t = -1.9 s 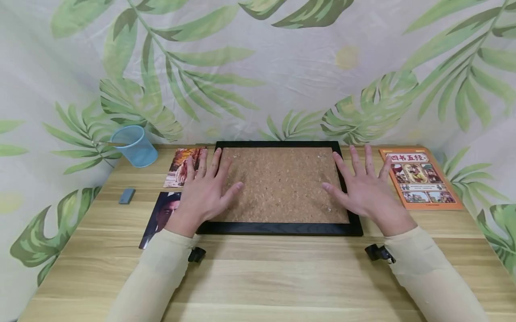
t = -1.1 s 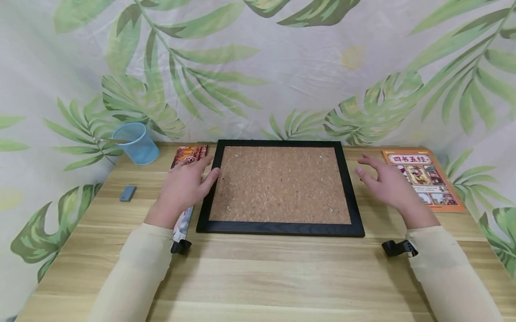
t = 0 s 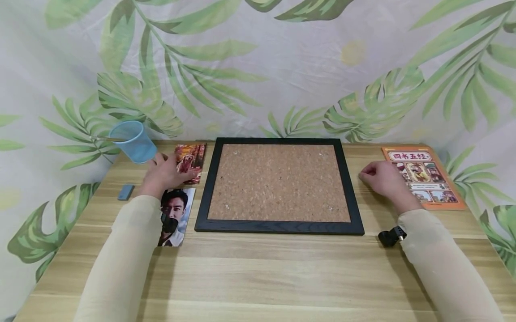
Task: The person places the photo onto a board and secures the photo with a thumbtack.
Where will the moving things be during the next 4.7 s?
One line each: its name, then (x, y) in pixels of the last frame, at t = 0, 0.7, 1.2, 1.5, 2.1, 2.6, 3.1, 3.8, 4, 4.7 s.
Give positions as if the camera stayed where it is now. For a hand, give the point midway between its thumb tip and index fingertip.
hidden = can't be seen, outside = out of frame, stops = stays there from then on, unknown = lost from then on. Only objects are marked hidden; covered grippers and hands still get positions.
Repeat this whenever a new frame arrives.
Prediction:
dog photo: (186, 164) (185, 163) (182, 163) (195, 165) (230, 172) (247, 176) (251, 177) stops
small thumbtack: hidden hidden hidden (358, 170) (350, 171) (342, 172) (332, 169) (299, 164) (288, 163) (263, 161)
left hand: (177, 161) (173, 160) (168, 158) (180, 161) (215, 170) (232, 171) (236, 172) (239, 175) stops
right hand: (350, 175) (350, 171) (350, 169) (348, 169) (341, 170) (333, 171) (323, 171) (289, 165) (280, 165) (255, 162)

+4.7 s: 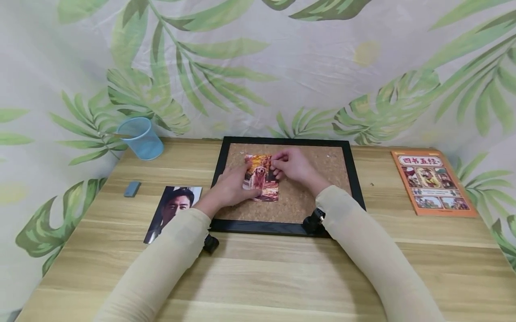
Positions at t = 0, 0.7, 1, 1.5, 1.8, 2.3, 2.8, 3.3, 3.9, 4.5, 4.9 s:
small thumbtack: (271, 161) (261, 156) stops
left hand: (246, 175) (247, 175) (246, 176) (247, 175) (247, 175) (246, 176) (247, 176) (247, 177) (239, 173) (212, 174) (187, 186)
right hand: (262, 162) (253, 156) (252, 156) (252, 156) (254, 156) (256, 157) (257, 157) (259, 158) (281, 163) (314, 170) (341, 173)

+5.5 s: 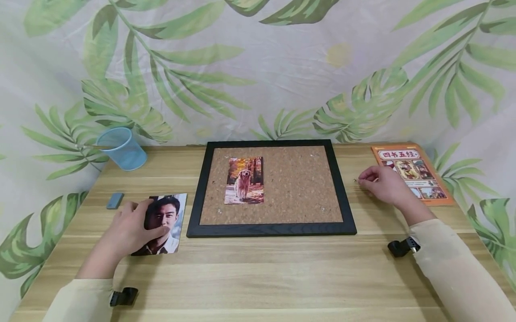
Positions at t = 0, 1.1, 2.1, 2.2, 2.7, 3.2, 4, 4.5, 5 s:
man's portrait photo: (160, 224) (158, 220) (174, 210) (181, 207) (218, 194) (254, 186) (287, 178) (294, 180) (297, 179)
small thumbtack: (356, 181) (353, 181) (351, 176) (351, 176) (349, 176) (346, 177) (342, 179) (336, 179) (326, 174)
left hand: (150, 213) (142, 204) (154, 191) (160, 189) (194, 181) (229, 177) (263, 168) (272, 169) (275, 169)
right hand: (348, 181) (342, 180) (340, 177) (340, 178) (339, 177) (337, 178) (333, 180) (328, 180) (317, 175)

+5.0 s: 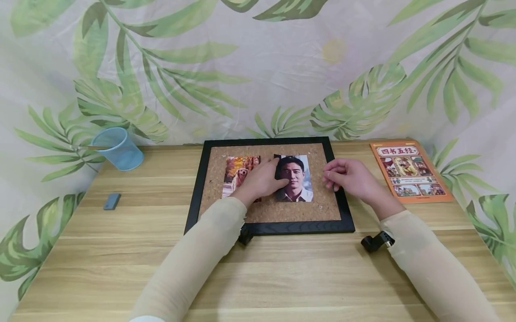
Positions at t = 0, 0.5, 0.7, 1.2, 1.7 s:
small thumbtack: (323, 172) (306, 162) (300, 159) (292, 156) (291, 156)
right hand: (314, 173) (297, 161) (291, 158) (282, 156) (280, 155)

